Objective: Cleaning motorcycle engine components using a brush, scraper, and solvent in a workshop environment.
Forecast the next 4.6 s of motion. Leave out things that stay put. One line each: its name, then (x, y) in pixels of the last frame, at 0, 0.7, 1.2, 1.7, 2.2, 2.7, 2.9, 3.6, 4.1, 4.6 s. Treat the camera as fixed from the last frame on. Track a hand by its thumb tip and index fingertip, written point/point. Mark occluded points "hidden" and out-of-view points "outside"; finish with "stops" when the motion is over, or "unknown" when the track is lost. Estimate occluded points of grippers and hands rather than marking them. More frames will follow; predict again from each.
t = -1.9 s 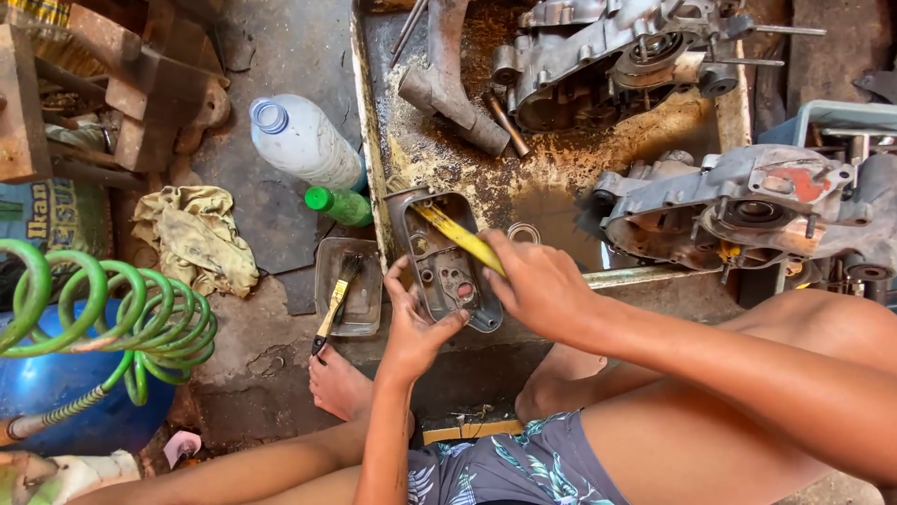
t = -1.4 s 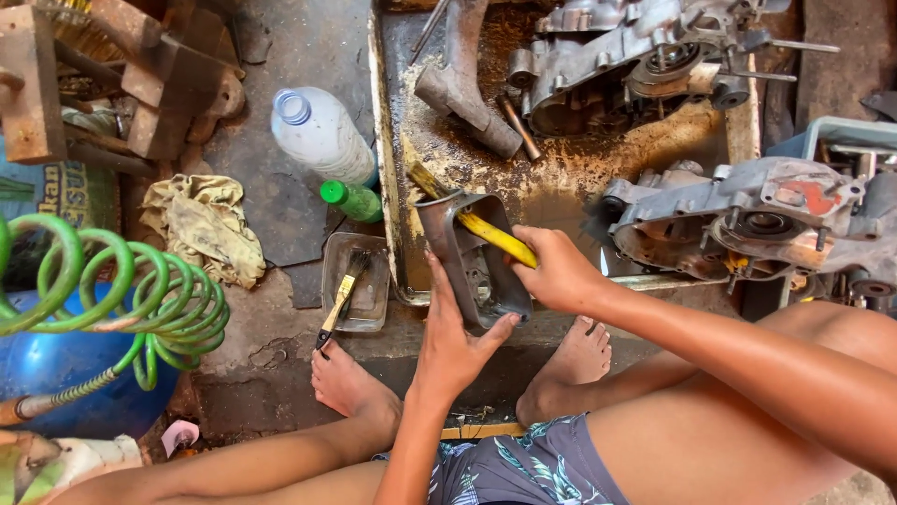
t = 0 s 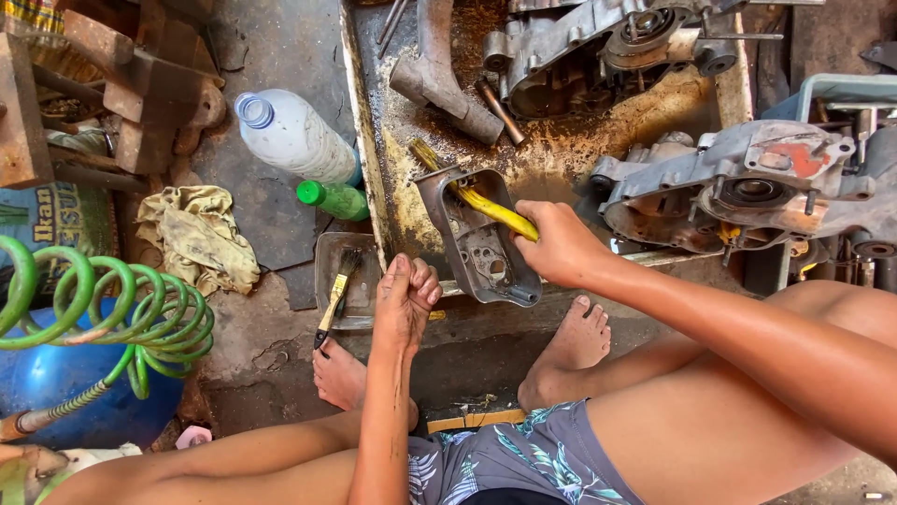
gray metal engine cover: (478, 236) (472, 285) (433, 275) (450, 271) (437, 276) (430, 275) (468, 281) (466, 270) (459, 260) (457, 254)
yellow-handled wire brush: (484, 205) (463, 259) (454, 295) (441, 288) (435, 293) (441, 302) (441, 281) (449, 282) (442, 282) (443, 277)
left hand: (398, 254)/(407, 278) (428, 260)/(414, 247) (361, 248)/(380, 243) (372, 258)/(407, 255) (366, 251)/(377, 247) (357, 254)/(364, 248) (398, 276)/(436, 267) (397, 235)/(416, 234) (404, 263)/(390, 237) (382, 225)/(412, 216)
right hand: (518, 246)/(515, 240) (513, 281)/(508, 253) (494, 318)/(464, 300) (459, 310)/(445, 299) (463, 315)/(446, 298) (469, 330)/(451, 309) (470, 317)/(450, 286) (461, 305)/(445, 276) stops

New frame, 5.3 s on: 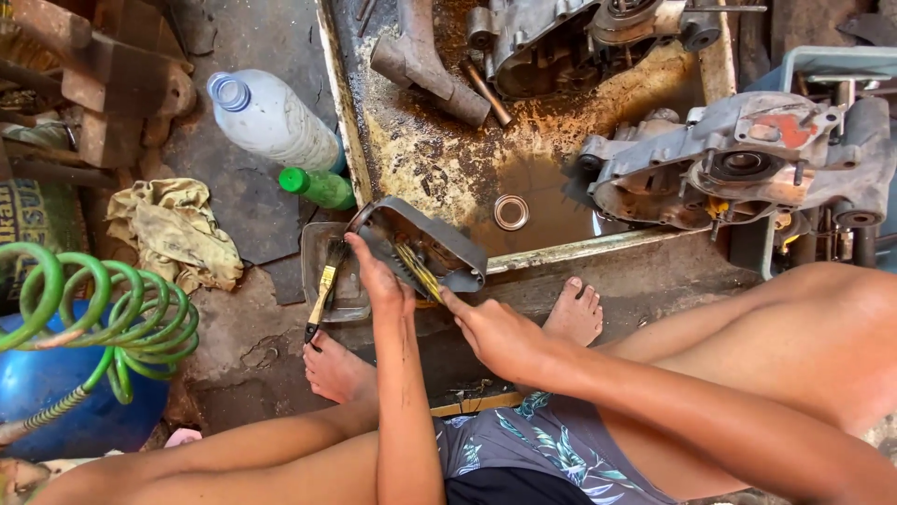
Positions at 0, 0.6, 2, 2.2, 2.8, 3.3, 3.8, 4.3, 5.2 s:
gray metal engine cover: (419, 250) (418, 250) (418, 245) (430, 239) (456, 214) (474, 215) (434, 258) (418, 252) (434, 249)
yellow-handled wire brush: (436, 290) (442, 290) (486, 256) (488, 250) (502, 179) (509, 164) (464, 203) (432, 266) (449, 266)
left hand: (347, 229)/(376, 219) (343, 228)/(366, 219) (353, 229)/(359, 237) (374, 221)/(373, 236) (451, 251)/(445, 240) (507, 271)/(474, 233) (376, 243)/(413, 219) (366, 232)/(415, 211) (394, 233)/(421, 224)
right hand: (466, 318)/(445, 294) (479, 327)/(452, 298) (524, 280)/(500, 253) (521, 273)/(496, 242) (510, 210)/(519, 185) (484, 213)/(499, 205) (464, 239)/(469, 208) (468, 296)/(446, 271) (473, 289)/(452, 262)

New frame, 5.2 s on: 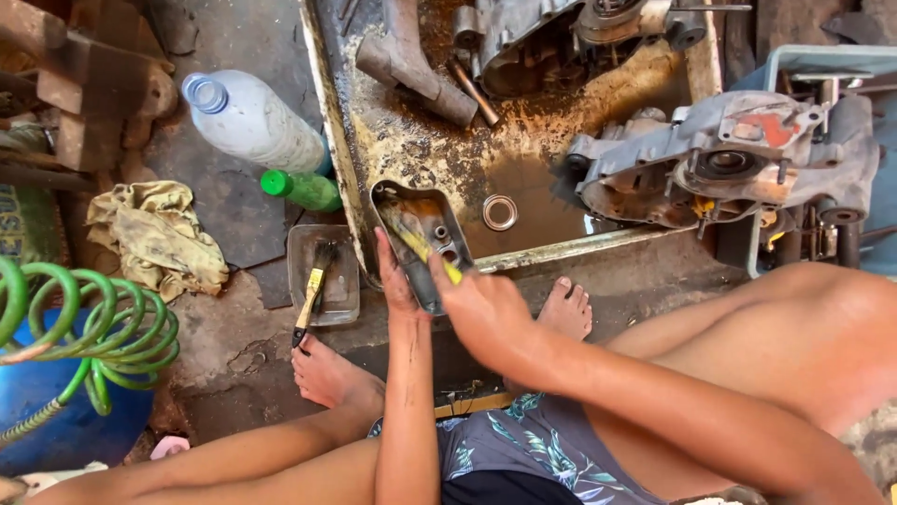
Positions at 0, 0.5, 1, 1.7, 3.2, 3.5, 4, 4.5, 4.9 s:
yellow-handled wire brush: (437, 262) (441, 270) (437, 267) (435, 267) (431, 258) (445, 263) (443, 265) (478, 242) (459, 265)
left hand: (381, 228)/(408, 219) (373, 228)/(408, 213) (369, 233)/(400, 219) (356, 230)/(387, 209) (359, 227)/(395, 208) (371, 220)/(408, 206) (380, 217)/(406, 215) (406, 239)/(416, 230) (367, 227)/(403, 210)
right hand: (461, 286)/(440, 258) (458, 289)/(437, 264) (470, 296)/(446, 268) (467, 303)/(443, 273) (462, 281)/(438, 256) (461, 282)/(441, 252) (463, 294)/(449, 264) (507, 258)/(505, 264) (498, 282)/(478, 266)

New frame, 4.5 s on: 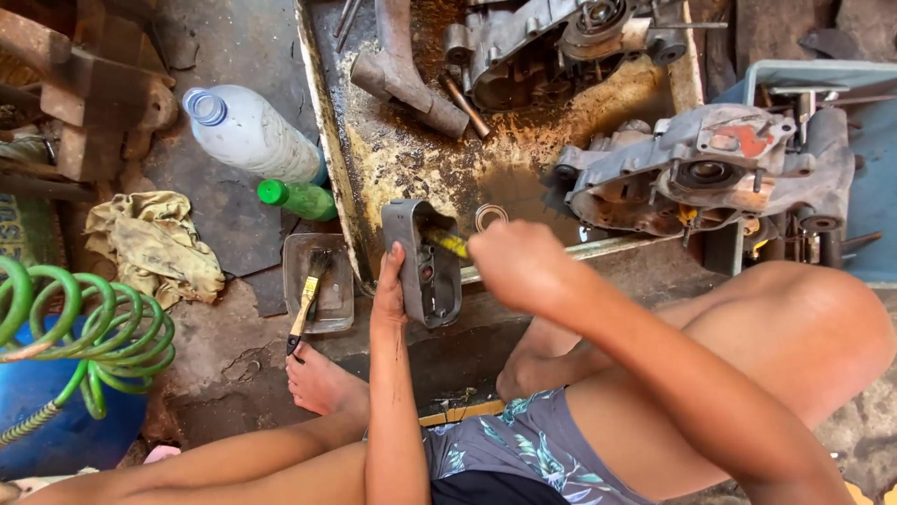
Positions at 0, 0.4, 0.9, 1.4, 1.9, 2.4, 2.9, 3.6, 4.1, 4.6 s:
gray metal engine cover: (422, 262) (404, 255) (393, 265) (395, 266) (390, 257) (394, 254) (402, 253) (398, 255) (396, 247) (404, 250)
yellow-handled wire brush: (467, 250) (448, 272) (428, 278) (439, 289) (421, 277) (429, 282) (435, 274) (425, 272) (424, 277) (436, 272)
left hand: (398, 248)/(407, 239) (359, 236)/(395, 219) (343, 244)/(376, 218) (346, 244)/(377, 217) (346, 243)/(375, 220) (347, 242)/(379, 223) (357, 235)/(386, 219) (355, 233)/(396, 218) (352, 228)/(385, 211) (361, 228)/(397, 210)
right hand: (495, 264)/(494, 270) (486, 289)/(467, 273) (462, 288)/(444, 285) (474, 303)/(446, 290) (454, 298)/(431, 280) (459, 296)/(432, 284) (464, 285)/(438, 272) (458, 295)/(435, 276) (441, 295)/(432, 288) (466, 296)/(467, 292)

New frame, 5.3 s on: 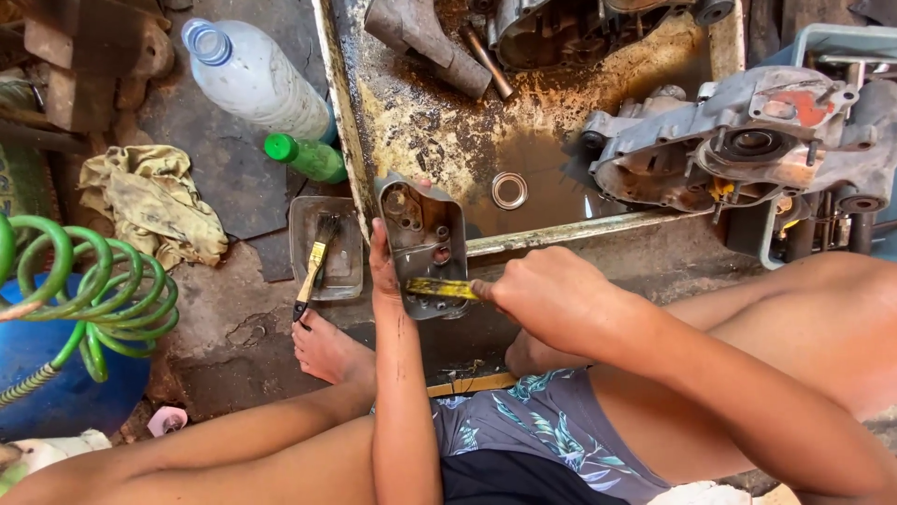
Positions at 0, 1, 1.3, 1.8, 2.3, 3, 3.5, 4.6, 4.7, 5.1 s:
gray metal engine cover: (422, 245) (402, 248) (397, 238) (384, 233) (397, 244) (399, 238) (392, 238) (389, 223) (389, 226) (416, 234)
yellow-handled wire brush: (467, 290) (450, 278) (452, 266) (445, 266) (445, 267) (451, 269) (453, 257) (442, 251) (443, 241) (466, 222)
left hand: (369, 211)/(426, 188) (349, 235)/(396, 200) (351, 233)/(376, 198) (332, 233)/(358, 198) (349, 236)/(374, 199) (349, 224)/(381, 198) (342, 233)/(377, 201) (335, 220)/(372, 191) (342, 209)/(367, 189) (377, 204)/(411, 196)
right hand: (501, 308)/(497, 300) (482, 298)/(464, 285) (482, 281)/(458, 261) (474, 282)/(452, 268) (472, 289)/(463, 289) (477, 288)/(460, 282) (494, 277)/(468, 260) (465, 275)/(439, 247) (471, 261)/(445, 237) (502, 240)/(479, 222)

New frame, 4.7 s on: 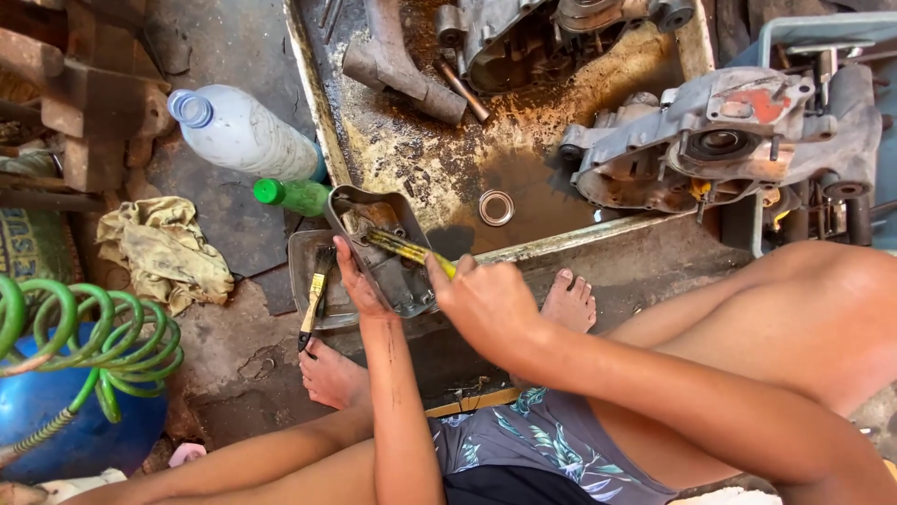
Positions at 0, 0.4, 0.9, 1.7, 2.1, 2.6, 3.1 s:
gray metal engine cover: (385, 248) (411, 254) (416, 249) (428, 235) (412, 243) (393, 251) (400, 258)
yellow-handled wire brush: (433, 261) (454, 240) (479, 211) (453, 188) (440, 242) (416, 255) (419, 248)
left hand: (338, 236)/(363, 215) (371, 229)/(405, 219) (389, 225)/(381, 242) (368, 234)/(415, 216) (340, 235)/(379, 213) (326, 235)/(373, 211) (339, 242)/(380, 212)
right hand: (460, 278)/(435, 256) (489, 256)/(466, 240) (504, 238)/(491, 197) (454, 225)/(453, 214) (468, 269)/(443, 247) (446, 296)/(430, 275) (440, 283)/(416, 250)

